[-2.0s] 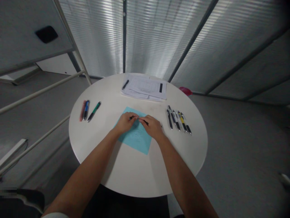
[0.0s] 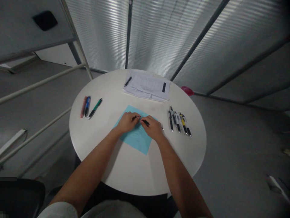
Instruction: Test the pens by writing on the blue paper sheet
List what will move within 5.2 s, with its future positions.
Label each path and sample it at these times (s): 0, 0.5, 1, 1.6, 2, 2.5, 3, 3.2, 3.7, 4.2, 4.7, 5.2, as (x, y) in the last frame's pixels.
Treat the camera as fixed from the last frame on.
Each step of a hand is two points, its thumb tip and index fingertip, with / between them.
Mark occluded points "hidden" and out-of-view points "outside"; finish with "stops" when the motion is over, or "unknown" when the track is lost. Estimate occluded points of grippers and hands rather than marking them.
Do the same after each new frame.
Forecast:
green pen with black grip: (148, 124) (147, 123) (145, 122) (146, 123) (148, 124) (142, 131) stops
small black pen tip piece: (135, 117) (134, 116) (130, 112) (129, 117) (128, 120) (126, 125) (125, 124) (124, 124) (123, 123) (122, 122) (126, 125) (126, 126)
left hand: (139, 118)/(141, 119) (138, 117)/(140, 118) (134, 113)/(136, 114) (132, 113)/(135, 115) (132, 115)/(135, 117) (127, 118)/(131, 119) (129, 122)/(128, 116) (126, 125)/(125, 121) (121, 125)/(121, 120) (125, 123)/(126, 119) (132, 128)/(131, 124) (133, 129)/(133, 128)
right hand: (141, 121)/(140, 121) (141, 121)/(139, 118) (141, 121)/(138, 119) (141, 122)/(139, 120) (144, 122)/(139, 119) (136, 129)/(134, 125) stops

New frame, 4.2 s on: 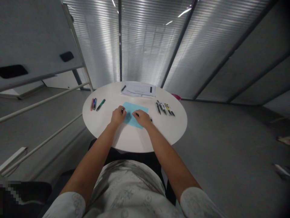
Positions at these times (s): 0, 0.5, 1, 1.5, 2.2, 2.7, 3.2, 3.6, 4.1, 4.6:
left hand: (125, 111)/(125, 109) (130, 112)/(129, 111) (131, 113)/(131, 113) stops

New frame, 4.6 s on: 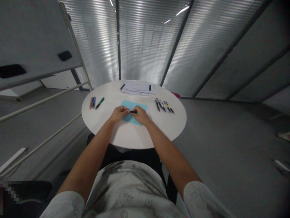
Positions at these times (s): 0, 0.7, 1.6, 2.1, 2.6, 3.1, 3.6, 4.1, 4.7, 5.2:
left hand: (130, 111)/(128, 112) (131, 112)/(129, 112) (129, 110)/(127, 111) (130, 111)/(127, 111) (130, 111)/(127, 111) (130, 110)/(127, 111) (129, 111)/(128, 110) (129, 110)/(127, 111) (127, 108)/(125, 111) (127, 106)/(124, 112)

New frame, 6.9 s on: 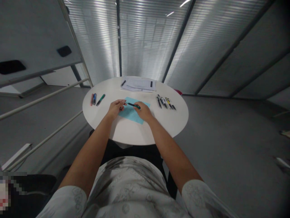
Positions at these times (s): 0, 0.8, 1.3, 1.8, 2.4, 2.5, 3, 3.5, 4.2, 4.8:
right hand: (135, 107)/(133, 106) (134, 108)/(132, 108) (133, 110)/(133, 107) (133, 109)/(134, 108) (134, 106)/(134, 112) (132, 108)/(133, 109) (133, 109)/(134, 107) (133, 108)/(134, 109) (133, 109)/(134, 107) (134, 106)/(135, 106)

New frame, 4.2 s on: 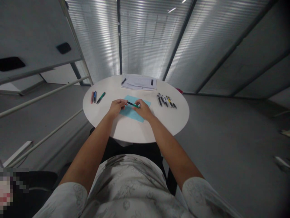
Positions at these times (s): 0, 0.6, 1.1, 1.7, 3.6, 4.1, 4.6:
green pen with black grip: (135, 105) (135, 105) (138, 99) (145, 98) (146, 103) (146, 102) (151, 101)
small black pen tip piece: (127, 102) (126, 101) (129, 101) (135, 99) (140, 108) (140, 108) (142, 105)
left hand: (128, 101)/(127, 104) (127, 100)/(126, 103) (129, 103)/(128, 104) (127, 102)/(127, 102) (122, 102)/(123, 100) stops
right hand: (133, 107)/(135, 105) (134, 104)/(135, 105) (150, 93)/(139, 98) (158, 94)/(147, 97) (141, 103)/(141, 106) (142, 102)/(142, 106) (148, 98)/(145, 103)

